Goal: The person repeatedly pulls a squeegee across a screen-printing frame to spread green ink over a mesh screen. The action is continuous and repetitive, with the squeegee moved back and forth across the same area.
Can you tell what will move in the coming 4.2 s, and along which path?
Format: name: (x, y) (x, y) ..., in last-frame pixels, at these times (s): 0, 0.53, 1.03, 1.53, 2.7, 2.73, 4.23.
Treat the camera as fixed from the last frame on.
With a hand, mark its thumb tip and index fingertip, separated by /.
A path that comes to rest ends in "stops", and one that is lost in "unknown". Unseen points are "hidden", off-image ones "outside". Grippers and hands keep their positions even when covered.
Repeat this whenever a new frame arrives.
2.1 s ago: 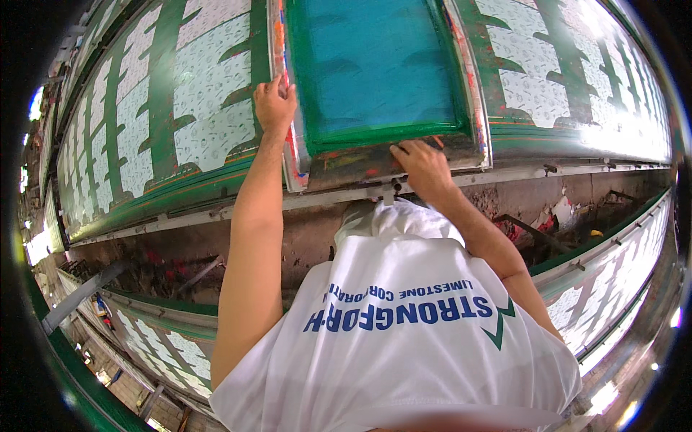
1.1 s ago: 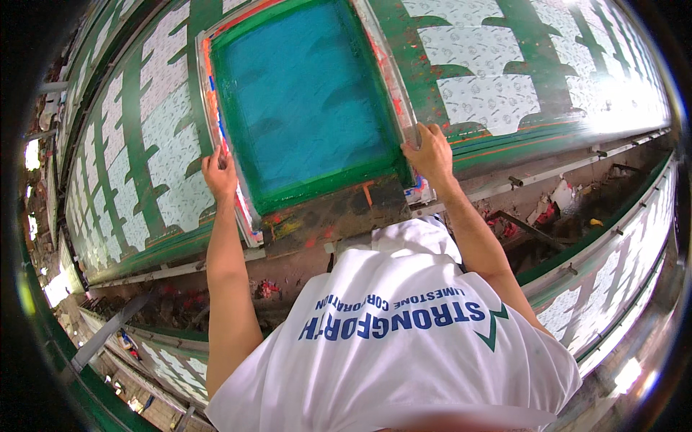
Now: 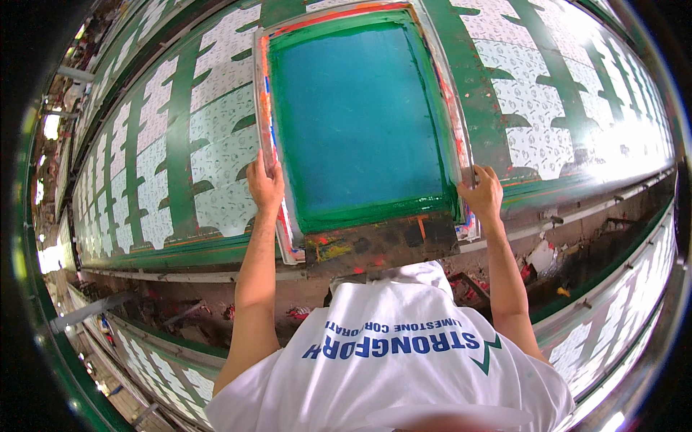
screen-printing frame with blue mesh: (359, 121) (377, 123) (372, 128) (373, 131) (373, 135) (373, 134) (381, 142)
paint-stained wooden squeegee: (378, 244) (396, 242) (394, 242) (396, 234) (356, 60) (357, 57) (400, 217)
left hand: (277, 163)/(261, 149) (291, 165)/(280, 150) (300, 163)/(291, 150) (297, 160)/(294, 150) (288, 173)/(287, 161) (289, 173)/(286, 162) (292, 157)/(291, 149)
right hand: (462, 183)/(474, 166) (473, 183)/(484, 166) (434, 250)/(426, 221) (414, 237)/(400, 219) (363, 59)/(361, 57) (363, 56)/(360, 53) (412, 217)/(402, 207)

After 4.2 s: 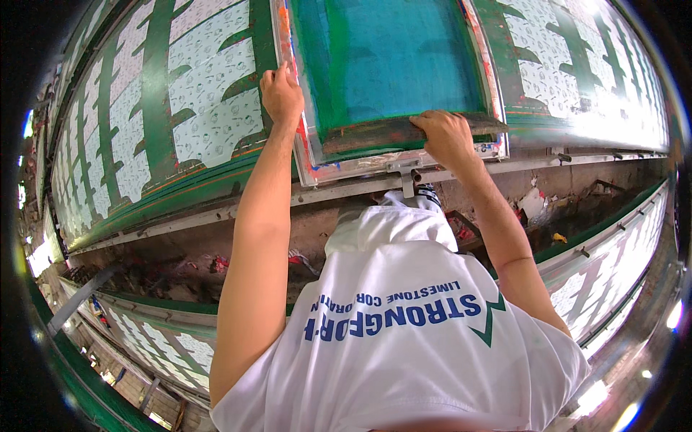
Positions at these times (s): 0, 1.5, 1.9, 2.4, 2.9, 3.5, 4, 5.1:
screen-printing frame with blue mesh: (389, 56) (395, 40) (451, 23) (533, 47) (539, 55) (539, 60) (530, 54) (525, 53)
paint-stained wooden squeegee: (413, 132) (410, 159) (463, 140) (549, 144) (554, 150) (553, 147) (559, 142) outside
left hand: (288, 71)/(286, 63) (278, 82)/(267, 75) (319, 46)/(307, 34) (458, 50)/(452, 36) (470, 55)/(465, 42) (470, 56)/(461, 42) (479, 56)/(469, 41) (474, 60)/(468, 47)
right hand: (427, 132)/(415, 121) (485, 112)/(493, 92) (531, 101)/(538, 81) (580, 116)/(584, 102) (580, 120)/(585, 105) (582, 119)/(590, 104) (571, 158)/(565, 145) outside

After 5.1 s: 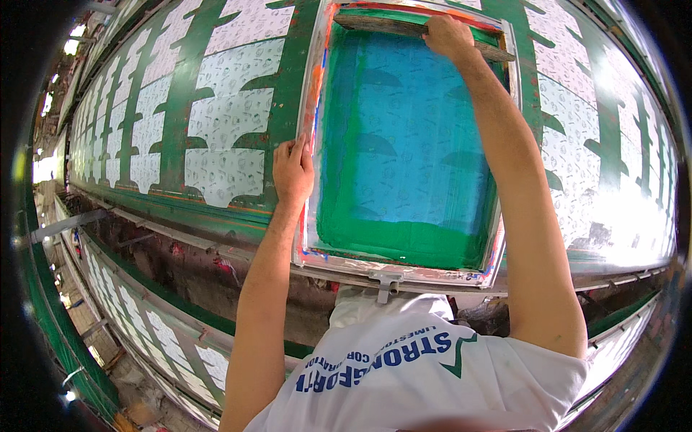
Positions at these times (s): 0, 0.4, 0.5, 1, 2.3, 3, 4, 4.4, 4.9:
screen-printing frame with blue mesh: (409, 135) (406, 138) (407, 139) (405, 142) (411, 149) (410, 141) (420, 135) (512, 146) (564, 170)
paint-stained wooden squeegee: (426, 31) (427, 41) (426, 29) (415, 12) (404, 240) (396, 270) (391, 269) (475, 269) (535, 276)
left hand: (307, 149)/(303, 134) (306, 147)/(304, 134) (307, 148)/(303, 135) (308, 149)/(305, 135) (312, 137)/(314, 121) (311, 137)/(302, 121) (298, 142)/(291, 127) (387, 127)/(378, 108) (489, 164)/(486, 147)
right hand: (431, 38)/(429, 34) (429, 43)/(430, 38) (428, 35)/(431, 28) (412, 18)/(421, 14) (424, 252)/(413, 233) (404, 283)/(400, 260) (495, 236)/(515, 215) (559, 233)/(572, 215) (585, 242)/(595, 227)

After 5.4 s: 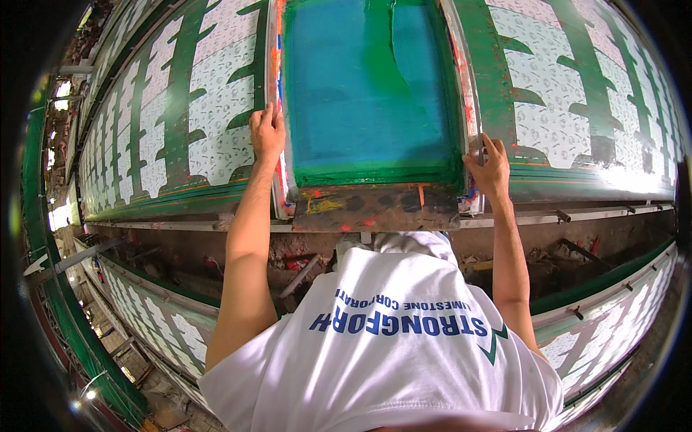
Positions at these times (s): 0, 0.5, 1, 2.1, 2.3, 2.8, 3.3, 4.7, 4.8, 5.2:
paint-stained wooden squeegee: (375, 207) (379, 202) (383, 203) (374, 139) (368, 63) (359, 16) outside (378, 195) (379, 201) (380, 203)
right hand: (467, 158)/(483, 134) (470, 152)/(487, 130) (474, 151)/(487, 130) (388, 144)/(377, 126) (378, 68)/(373, 60) (363, 16)/(362, 14) outside (396, 203)/(385, 187) (397, 212)/(381, 192) (462, 157)/(474, 141)

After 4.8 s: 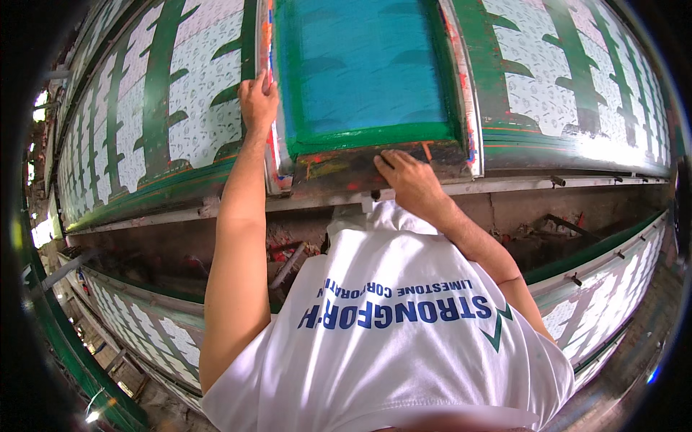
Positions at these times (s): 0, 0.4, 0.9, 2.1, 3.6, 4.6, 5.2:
screen-printing frame with blue mesh: (365, 67) (367, 61) (368, 53) (533, 60) (525, 73) (524, 80) (523, 71)
paint-stained wooden squeegee: (378, 168) (377, 173) (376, 175) (540, 167) (522, 48) (517, 31) (547, 145)
left hand: (275, 85)/(265, 71) (268, 88)/(259, 74) (264, 93)/(256, 78) (449, 65)/(446, 46) (459, 69)/(459, 54) (464, 73)/(464, 57) (463, 65)/(456, 50)
right hand: (397, 180)/(380, 159) (459, 122)/(469, 108) (464, 120)/(475, 102) (580, 133)/(585, 121) (530, 57)/(524, 42) (523, 34)/(517, 30) (555, 149)/(551, 141)

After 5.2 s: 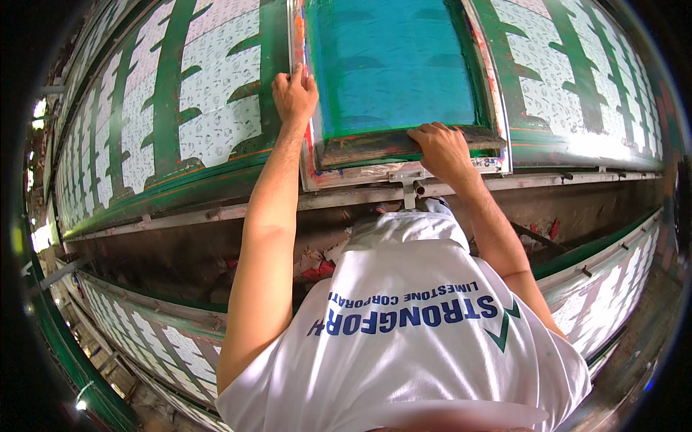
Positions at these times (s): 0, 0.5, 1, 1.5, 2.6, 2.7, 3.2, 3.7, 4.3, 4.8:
screen-printing frame with blue mesh: (395, 63) (390, 62) (398, 55) (401, 52) (537, 69) (537, 70) (519, 74) (532, 78) (534, 72) (529, 72)
paint-stained wooden squeegee: (411, 145) (415, 165) (407, 173) (407, 173) (553, 165) (552, 166) (561, 162) (566, 156) (552, 131) (515, 14)
left hand: (311, 78)/(301, 65) (302, 83)/(294, 68) (293, 87)/(286, 72) (286, 90)/(279, 76) (471, 71)/(467, 53) (468, 73)/(465, 55) (469, 76)/(466, 58) (481, 74)/(475, 58) (475, 73)/(476, 58) (475, 78)/(476, 62)
right hand: (425, 147)/(417, 138) (427, 183)/(417, 159) (486, 115)/(495, 102) (490, 116)/(500, 98) (583, 133)/(586, 119) (582, 133)/(585, 119) (580, 161)/(584, 139) (576, 172)/(572, 159) (559, 141)/(558, 121) (519, 18)/(517, 16)

